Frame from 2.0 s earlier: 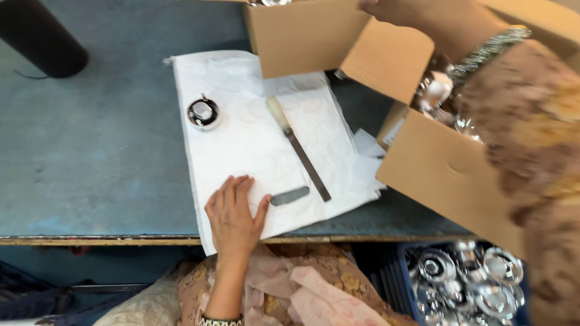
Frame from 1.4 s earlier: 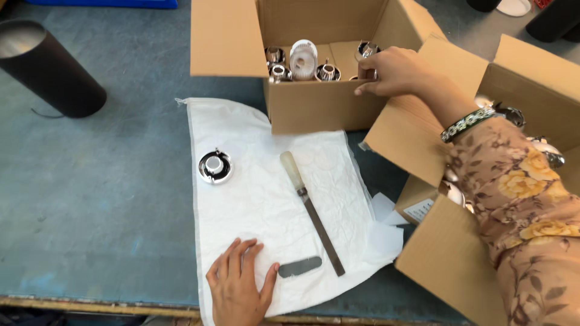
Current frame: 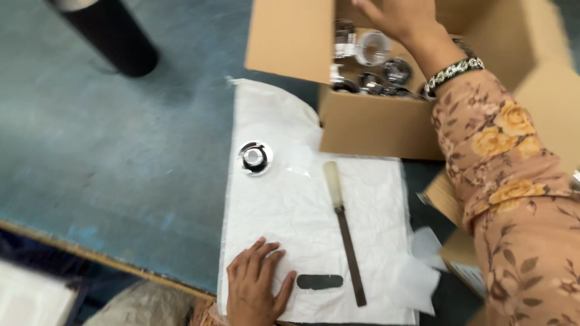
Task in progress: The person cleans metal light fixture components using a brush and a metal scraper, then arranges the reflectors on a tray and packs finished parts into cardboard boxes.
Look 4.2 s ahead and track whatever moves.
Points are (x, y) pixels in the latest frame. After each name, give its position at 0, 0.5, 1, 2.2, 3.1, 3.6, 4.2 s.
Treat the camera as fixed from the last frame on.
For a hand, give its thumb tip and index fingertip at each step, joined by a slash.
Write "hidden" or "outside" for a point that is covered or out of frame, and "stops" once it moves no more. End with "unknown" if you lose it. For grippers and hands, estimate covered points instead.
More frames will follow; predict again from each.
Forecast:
chrome reflector cup: hidden hidden hidden hidden (257, 250) (217, 244) (197, 274)
chrome reflector cup: hidden hidden hidden hidden (302, 273) (278, 234) (289, 218)
chrome reflector cup: hidden hidden hidden hidden (346, 227) (299, 194) (334, 188)
left hand: (290, 272)/(279, 251) (289, 269)/(276, 252) (285, 269)/(274, 250) (285, 279)/(266, 255) (281, 254)/(238, 226) (240, 247)/(209, 230) (185, 291)/(194, 266)

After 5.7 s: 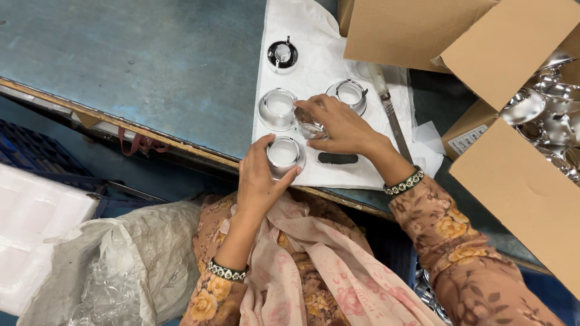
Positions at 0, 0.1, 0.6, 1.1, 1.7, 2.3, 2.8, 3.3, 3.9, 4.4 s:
cardboard box of chrome reflectors: (535, 122) (535, 122) (535, 122) (535, 122) (575, 140) (549, 133) stops
chrome reflector cup: (285, 157) (285, 153) (283, 152) (282, 140) stops
chrome reflector cup: (310, 120) (314, 116) (315, 125) (323, 118) stops
chrome reflector cup: hidden hidden hidden hidden hidden hidden hidden (572, 76) (341, 162) (325, 160)
chrome reflector cup: hidden hidden hidden hidden hidden hidden hidden outside (384, 121) (395, 112)
chrome reflector cup: hidden hidden hidden hidden hidden hidden hidden outside (396, 174) (392, 153)
left hand: (298, 169)/(270, 135) (298, 168)/(270, 134) (298, 167)/(269, 131) (299, 168)/(276, 125) (292, 150)/(267, 120) (292, 151)/(274, 125) (292, 153)/(274, 127) (289, 154)/(266, 126) (338, 177)/(323, 143) (317, 181)/(339, 168)
right hand: (308, 146)/(298, 102) (309, 137)/(305, 97) (328, 115)/(328, 105) (570, 112)/(570, 102) (490, 171)/(519, 158) (530, 107)/(558, 89) (528, 115)/(547, 102) (577, 58)/outside (375, 145)/(376, 128) (377, 132)/(386, 116)

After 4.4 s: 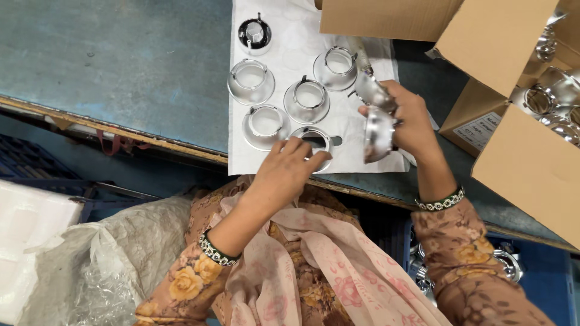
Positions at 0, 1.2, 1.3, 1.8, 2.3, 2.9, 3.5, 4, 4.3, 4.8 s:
chrome reflector cup: (310, 147) (306, 147) (306, 147) (306, 147) (306, 147) (306, 147) (307, 139) stops
chrome reflector cup: (373, 92) (355, 98) stops
chrome reflector cup: (379, 134) (405, 100) (408, 100) (374, 122) (360, 149) (353, 140) (356, 142) stops
left hand: (303, 169)/(325, 154) (394, 135)/(419, 95) (399, 134)/(415, 97) (371, 145)/(366, 122) (350, 158)/(352, 150) (301, 174)/(295, 143) (312, 155)/(319, 133) (290, 68)/(278, 41) (269, 107)/(241, 75) (265, 117)/(236, 90)
right hand: (362, 112)/(371, 95) (385, 102)/(378, 87) (384, 100)/(376, 86) (374, 113)/(380, 89) (351, 166)/(369, 129) (341, 156)/(363, 118) (344, 155)/(372, 114) (343, 157)/(368, 116) (342, 160)/(368, 114) (357, 149)/(385, 109)

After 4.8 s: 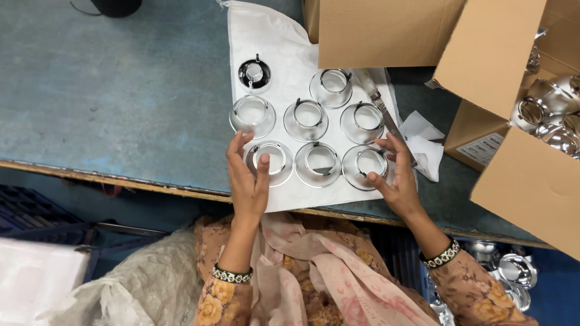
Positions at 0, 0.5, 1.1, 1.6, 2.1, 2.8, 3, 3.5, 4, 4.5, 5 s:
cardboard box of small black and chrome parts: (382, 32) (382, 32) (382, 32) (382, 32) (382, 32) (382, 32) (384, 12) outside outside (406, 4) (406, 4)
metal file with pale handle: (385, 115) (385, 115) (385, 115) (385, 115) (385, 115) (385, 115) (385, 115) (385, 115) (385, 115) (385, 115) (396, 85)
left hand: (271, 156)/(240, 130) (274, 155)/(245, 132) (259, 154)/(230, 135) (258, 154)/(236, 139) (255, 158)/(237, 142) (252, 158)/(240, 147) (254, 156)/(241, 146) (254, 154)/(242, 147) (258, 152)/(245, 146) (256, 155)/(243, 148) (255, 154)/(241, 146)
right hand: (365, 176)/(388, 134) (364, 172)/(385, 135) outside (523, 101)/(562, 63) (503, 71)/(527, 28) (341, 33)/outside (376, 1)/outside outside (367, 5)/outside (320, 58)/(331, 39) (373, 77)/(388, 66)

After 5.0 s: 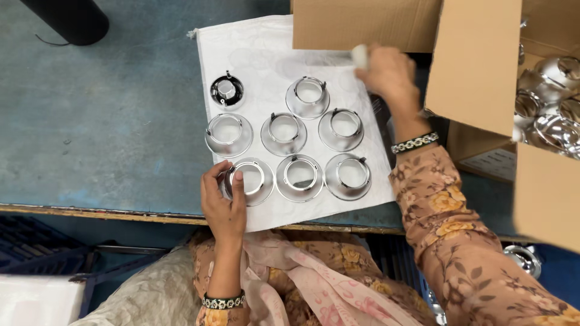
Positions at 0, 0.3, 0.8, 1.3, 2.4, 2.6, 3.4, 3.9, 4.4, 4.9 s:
metal file with pale handle: (373, 91) (387, 119) (400, 122) stops
stack of frosted plastic discs: hidden hidden (335, 68) (315, 64) (291, 54) (295, 78) (328, 223) (334, 242) (282, 226) (287, 226)
frosted plastic disc: hidden hidden hidden hidden hidden hidden hidden (347, 220) (309, 174) (309, 176)
left hand: (240, 172)/(227, 165) (240, 171)/(226, 164) (243, 173)/(228, 166) (242, 173)/(228, 166) (243, 173)/(228, 165) (237, 183)/(229, 168) (307, 212)/(331, 195) (328, 234)/(338, 218) (274, 215)/(282, 193) (284, 215)/(286, 191)
right hand: (356, 76)/(371, 63) (364, 81)/(377, 61) (339, 101)/(340, 74) (307, 73)/(313, 51) (290, 72)/(283, 42) (295, 99)/(278, 63) (345, 215)/(338, 190) (358, 216)/(355, 202) (319, 166)/(321, 158) (320, 169)/(325, 164)

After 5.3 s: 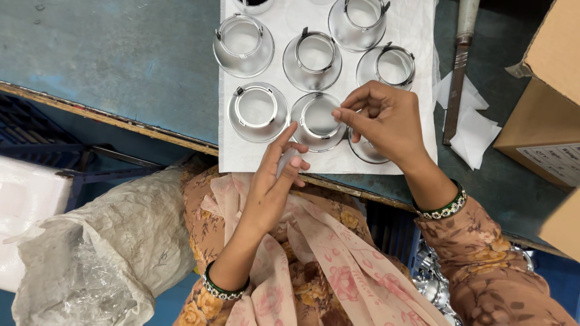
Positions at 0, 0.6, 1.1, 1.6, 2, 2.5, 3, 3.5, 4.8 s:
stack of frosted plastic discs: (289, 166) (291, 163) (292, 163) (290, 155) (322, 136) (417, 54) (408, 59) (405, 60) (402, 64)
left hand: (297, 157)/(295, 125) (301, 156)/(297, 123) (303, 159)/(295, 122) (303, 145)/(295, 120) (309, 117)/(309, 80) (296, 115)/(284, 102) (299, 122)/(297, 113) stops
right hand: (337, 111)/(345, 109) (336, 112)/(343, 109) (349, 109)/(349, 95) (333, 137)/(331, 109) (334, 140)/(332, 107) (427, 56)/(421, 51) (421, 58)/(416, 54) (419, 58)/(412, 53) (415, 62)/(409, 56)

